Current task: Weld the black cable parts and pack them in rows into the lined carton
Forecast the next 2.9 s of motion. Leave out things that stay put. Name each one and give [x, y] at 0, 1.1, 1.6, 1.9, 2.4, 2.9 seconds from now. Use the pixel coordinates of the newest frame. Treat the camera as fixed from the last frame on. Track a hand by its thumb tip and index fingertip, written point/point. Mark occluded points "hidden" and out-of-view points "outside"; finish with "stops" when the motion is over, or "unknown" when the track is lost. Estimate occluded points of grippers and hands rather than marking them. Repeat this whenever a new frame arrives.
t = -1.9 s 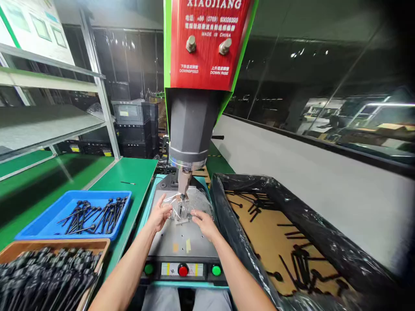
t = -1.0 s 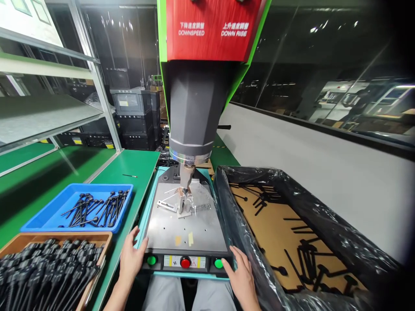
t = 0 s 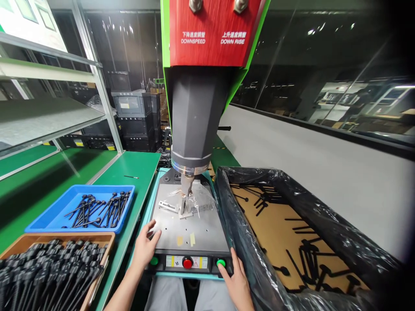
black cable part: [185, 195] [185, 195] [186, 194] [188, 193] [193, 235] [190, 239]
left hand: [159, 230]/[155, 221] [175, 202]/[173, 196] [175, 200]/[171, 190] [174, 198]/[168, 187] [165, 206]/[157, 198] [186, 255]/[186, 255]
right hand: [222, 262]/[231, 247] [186, 212]/[186, 203] [186, 191]/[186, 187] [187, 190]/[186, 187] [188, 239]/[188, 229] [183, 244]/[186, 235]

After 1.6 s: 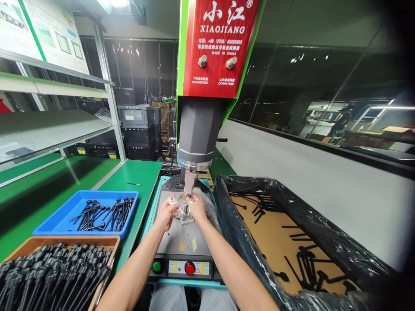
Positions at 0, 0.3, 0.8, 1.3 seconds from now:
black cable part: [189, 200] [191, 198] [196, 237] [194, 240]
left hand: [179, 204]/[175, 195] [179, 202]/[172, 192] [169, 210]/[162, 203] [190, 254]/[191, 255]
right hand: [188, 197]/[188, 193] [190, 196]/[189, 192] [192, 240]/[192, 231] [188, 243]/[190, 236]

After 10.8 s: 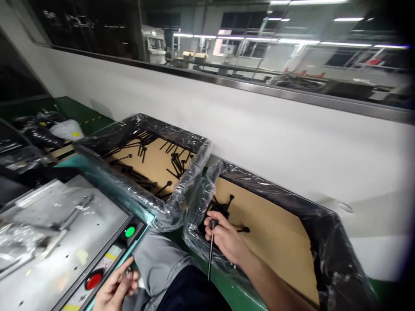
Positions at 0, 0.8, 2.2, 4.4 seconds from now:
clear plastic film: [45, 226] [45, 226] [45, 226] [80, 213]
black cable part: [211, 244] [121, 286] [93, 307] [67, 217]
right hand: [213, 231]/[210, 215] [121, 295]/[116, 285] [97, 310]/[91, 303] [59, 221]/[69, 209]

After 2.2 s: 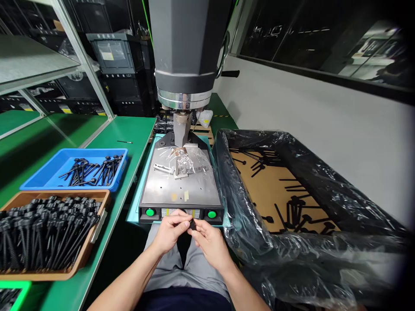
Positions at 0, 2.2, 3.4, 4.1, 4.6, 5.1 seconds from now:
clear plastic film: [182, 161] [199, 168] [188, 163] [187, 165] [188, 165] [184, 165]
black cable part: [193, 225] [199, 165] [180, 151] stops
left hand: [189, 222]/[194, 218] [184, 185]/[181, 175] [173, 156]/[172, 156] [169, 159]/[168, 157] [169, 159]/[169, 154] [168, 159]/[166, 153]
right hand: [192, 230]/[188, 221] [197, 165]/[200, 162] [178, 153]/[180, 149] [182, 153]/[182, 147] [185, 152]/[184, 147] [189, 160]/[188, 156]

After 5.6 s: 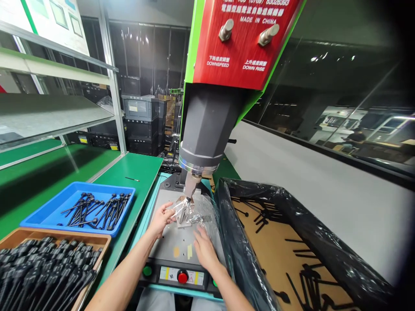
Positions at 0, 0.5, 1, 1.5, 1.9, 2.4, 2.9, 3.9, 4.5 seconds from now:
black cable part: [190, 202] [190, 202] [190, 202] [190, 202] [190, 202] [190, 202] [189, 203] [186, 280] [190, 257]
left hand: [176, 208]/[173, 203] [148, 256]/[142, 243] [147, 265]/[143, 247] [148, 249]/[148, 243] [176, 218]/[174, 213] [179, 220]/[177, 216] [177, 216]/[174, 204] [171, 216]/[169, 212] [187, 269]/[187, 269]
right hand: [195, 241]/[191, 232] [222, 279]/[230, 267] [220, 280]/[230, 268] [219, 281]/[231, 268] [223, 277]/[227, 268] [188, 228]/[187, 217] [187, 202]/[187, 197] [185, 253]/[182, 252] [183, 259]/[187, 253]

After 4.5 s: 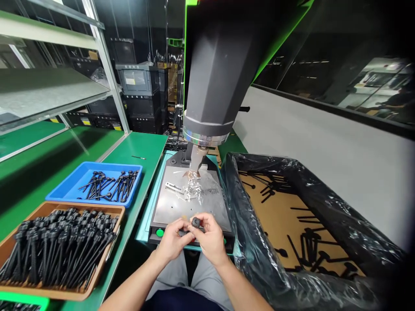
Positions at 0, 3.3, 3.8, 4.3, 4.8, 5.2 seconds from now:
black cable part: hidden hidden hidden [236, 277] [198, 244] [200, 243]

